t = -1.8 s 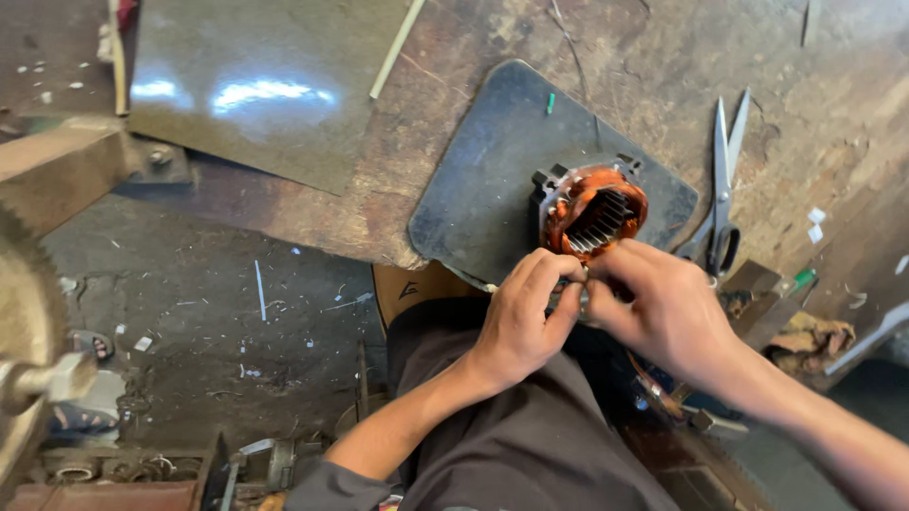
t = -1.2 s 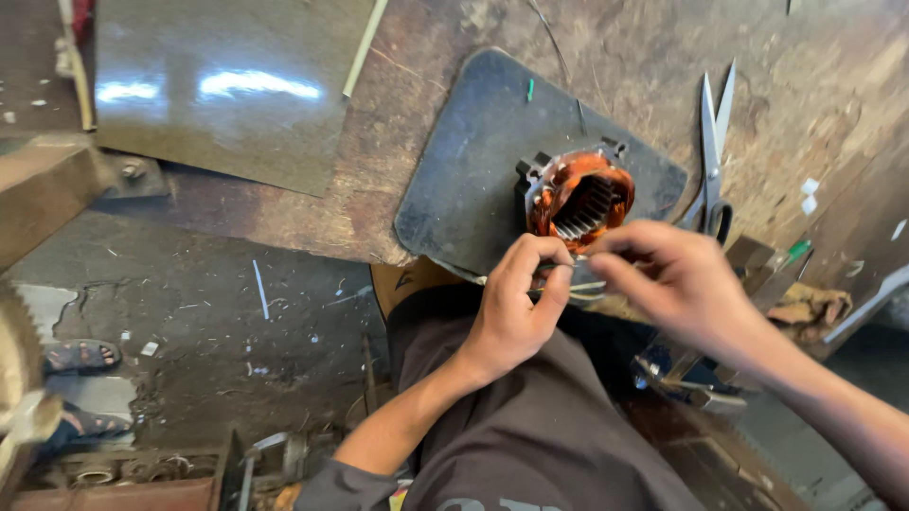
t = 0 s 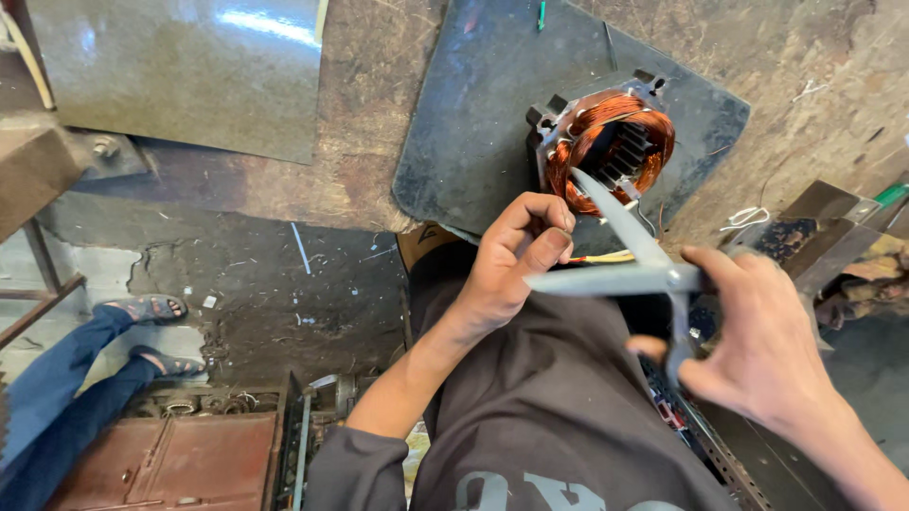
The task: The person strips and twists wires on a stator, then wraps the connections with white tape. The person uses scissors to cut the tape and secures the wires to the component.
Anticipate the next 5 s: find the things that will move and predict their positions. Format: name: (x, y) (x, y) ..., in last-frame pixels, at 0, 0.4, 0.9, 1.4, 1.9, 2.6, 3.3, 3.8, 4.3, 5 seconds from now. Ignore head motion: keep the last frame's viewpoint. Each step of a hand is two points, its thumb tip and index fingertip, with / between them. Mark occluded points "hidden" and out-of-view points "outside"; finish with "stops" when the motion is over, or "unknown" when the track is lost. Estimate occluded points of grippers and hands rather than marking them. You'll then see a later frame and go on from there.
large scissors with dark handles: (670, 277) (625, 251) (754, 180) (824, 111) (790, 238) stops
white-sleeved cable with colored wires: (596, 258) (593, 261) (588, 263) (577, 294) (591, 305) (606, 310) (623, 295) (623, 293) stops
left hand: (557, 241)/(560, 227) (563, 251)/(565, 218) (560, 245)/(557, 222) (562, 263)/(566, 241) (557, 267)/(562, 248) (562, 277)/(597, 269) (561, 262)/(598, 249) (564, 268)/(594, 256) (565, 264)/(593, 253) (563, 264)/(595, 248)
right hand: (647, 344)/(701, 254) (639, 310)/(668, 220) (721, 271)/(790, 177) (779, 196)/(873, 122) (551, 312)/(588, 276) (577, 292)/(581, 277) (581, 283)/(586, 267) (583, 283)/(590, 270) (576, 269)/(586, 256) (572, 274)/(580, 257)

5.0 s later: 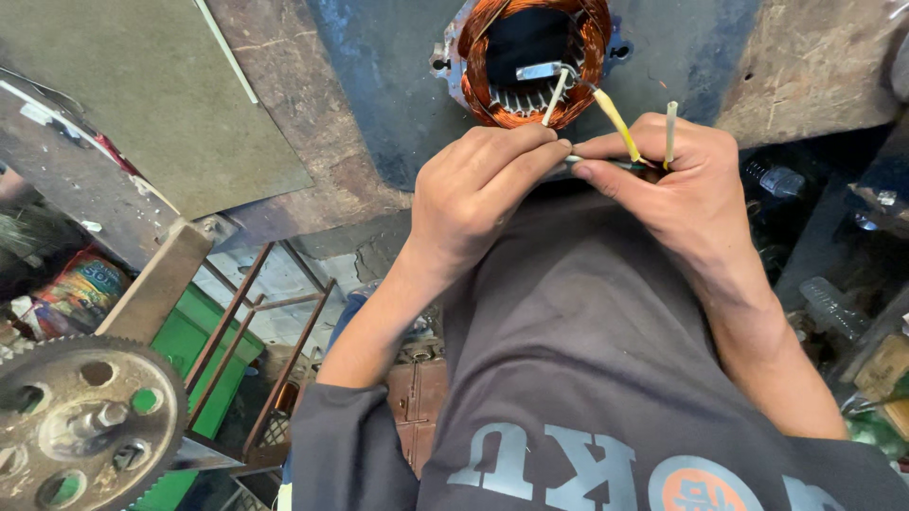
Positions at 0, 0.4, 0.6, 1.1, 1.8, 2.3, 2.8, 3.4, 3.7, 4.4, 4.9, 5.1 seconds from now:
white-sleeved cable with colored wires: (642, 165) (652, 159) (633, 156) (637, 175) (629, 151) (642, 183) (660, 199) (658, 133) (656, 139) (644, 130) (687, 169) (690, 164)
left hand: (542, 172)/(558, 141) (542, 167)/(555, 143) (535, 163)/(543, 141) (521, 182)/(500, 151) (478, 169)/(482, 138) (493, 175)/(508, 152) (505, 166)/(510, 153) (551, 154)/(527, 151) (536, 148)/(522, 149) (531, 143)/(518, 140) stops
right hand: (583, 173)/(585, 149) (585, 174)/(587, 146) (623, 156)/(616, 124) (641, 154)/(612, 122) (607, 117)/(600, 73) (603, 116)/(588, 97) (588, 118)/(575, 106) (589, 117)/(578, 101) (589, 128)/(563, 110) (629, 112)/(610, 52) (576, 118)/(571, 97) (581, 114)/(571, 94)

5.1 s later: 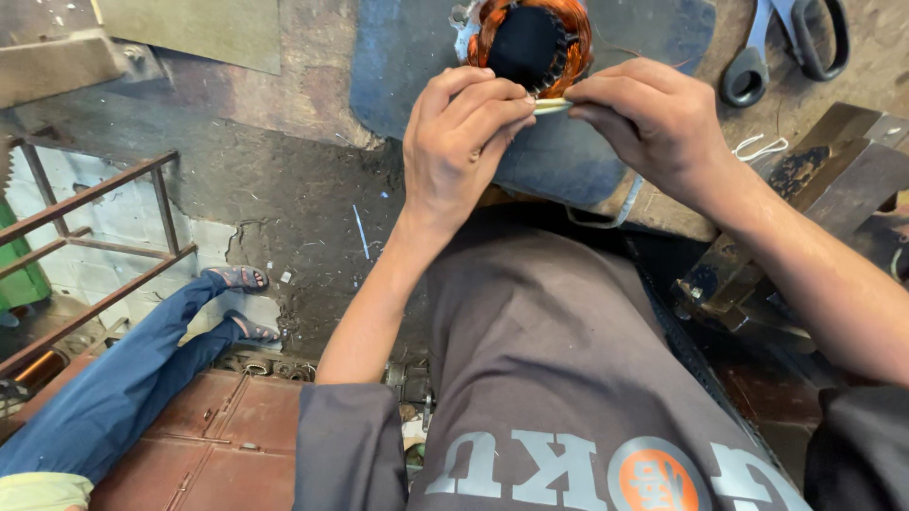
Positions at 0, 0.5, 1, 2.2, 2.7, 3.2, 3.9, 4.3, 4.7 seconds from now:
copper-wound stator: (530, 43) (530, 43) (530, 43) (530, 43) (553, 36) (553, 25) (566, 24) (589, 34) (602, 64)
white-sleeved cable with colored wires: (632, 185) (630, 189) (636, 193) (613, 148) (604, 150) (600, 135) (626, 181) (626, 254) (622, 271)
left hand: (529, 118)/(522, 105) (527, 130)/(523, 104) (530, 132)/(528, 103) (561, 117)/(588, 88) (551, 127)/(583, 96) (553, 116)/(585, 88) (558, 116)/(593, 86) (587, 115)/(624, 97) (589, 143)/(616, 138)
right hand: (572, 117)/(578, 92) (569, 124)/(578, 103) (570, 125)/(575, 108) (598, 168)/(614, 146) (579, 171)/(605, 159) (587, 151)/(594, 148) (605, 228)/(620, 201) (617, 370)/(617, 351) (638, 404)/(631, 387)

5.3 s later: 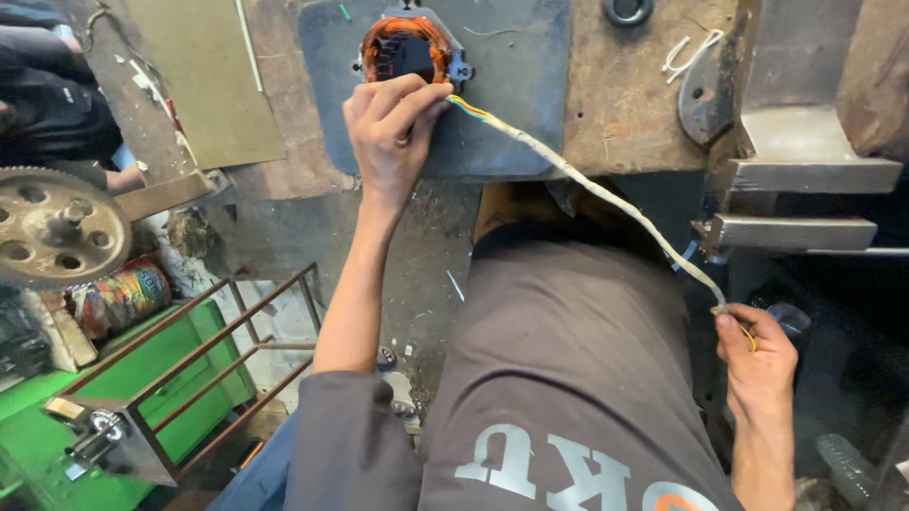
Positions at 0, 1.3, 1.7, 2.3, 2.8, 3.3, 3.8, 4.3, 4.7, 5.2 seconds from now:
white-sleeved cable with colored wires: (589, 185) (594, 196) (609, 196) (605, 200) (597, 210) (597, 198) (518, 134) (452, 100) (431, 87) (440, 96)
left hand: (443, 101)/(444, 87) (447, 96)/(448, 79) (449, 101)/(457, 81) (545, 163)/(571, 142) (532, 146)/(553, 135) (513, 142)/(541, 141) (522, 145)/(538, 139) (415, 121)/(394, 88) (422, 114)/(408, 74) (421, 107)/(406, 77)
right hand: (718, 321)/(721, 310) (750, 319)/(751, 294) (757, 319)/(769, 301) (732, 322)/(738, 308) (726, 316)/(735, 295) (728, 296)/(738, 274) (550, 196)/(549, 151) (446, 107)/(444, 83) (441, 101)/(431, 72) (449, 111)/(456, 88)

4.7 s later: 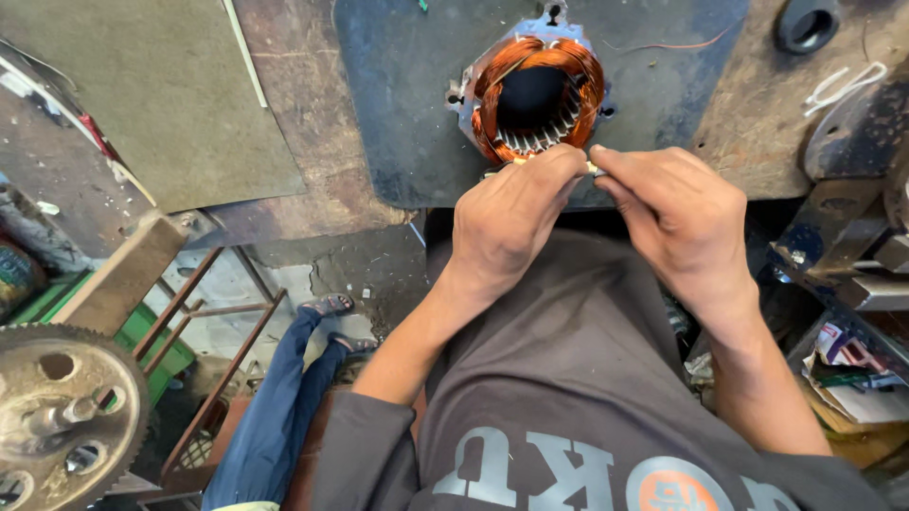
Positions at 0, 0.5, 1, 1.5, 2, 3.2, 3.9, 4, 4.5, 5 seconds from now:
white-sleeved cable with colored wires: (595, 169) (596, 173) (583, 171) (579, 174) (577, 174) (569, 159) (577, 167) (576, 162) (581, 174) (575, 170)
left hand: (563, 192)/(575, 158) (563, 184)/(564, 157) (557, 187)/(566, 165) (557, 193)/(569, 167) (555, 193)/(562, 166) (555, 186)/(551, 165) (556, 191)/(561, 172) (556, 188)/(557, 169) (542, 187)/(555, 175) (550, 193)/(544, 171)
right hand: (602, 183)/(603, 150) (586, 178)/(609, 154) (611, 188)/(601, 167) (596, 184)/(593, 163) (588, 179)/(587, 156) (586, 169)/(586, 149) (597, 175)/(592, 155) (593, 172)/(594, 153) (587, 189)/(603, 175) (580, 178)/(587, 164)

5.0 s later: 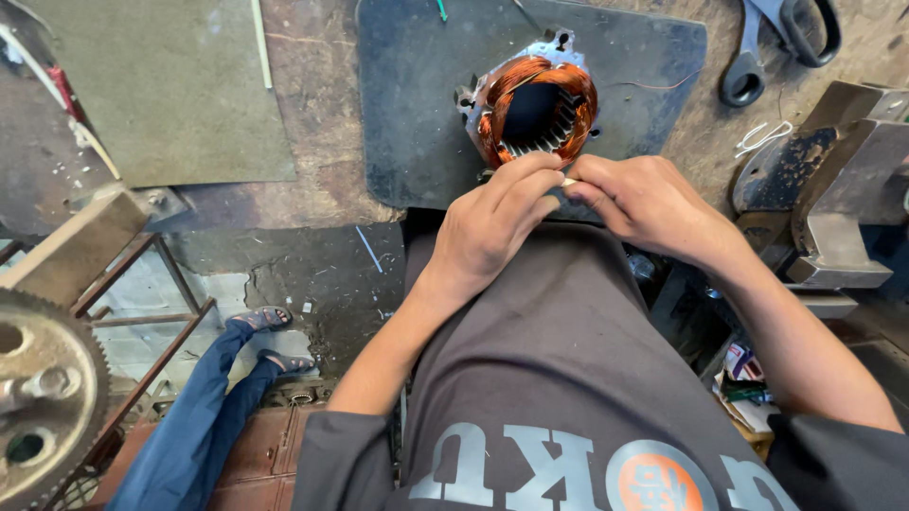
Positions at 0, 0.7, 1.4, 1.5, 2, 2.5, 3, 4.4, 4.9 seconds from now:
white-sleeved cable with colored wires: (571, 183) (573, 185) (560, 187) (569, 189) (569, 182) (565, 184) (559, 184) (617, 242) (626, 224)
left hand: (549, 201)/(551, 177) (529, 194)/(552, 166) (527, 186)/(546, 167) (526, 184)/(548, 166) (525, 185)/(549, 171) (532, 182)/(551, 173) stops
right hand: (571, 192)/(576, 181) (577, 196)/(590, 186) (550, 197)/(580, 183) (560, 207)/(574, 179) (567, 191)/(597, 187) (561, 190)/(590, 186) (554, 193)/(580, 187) (674, 307)/(666, 312) (654, 270)/(672, 236)

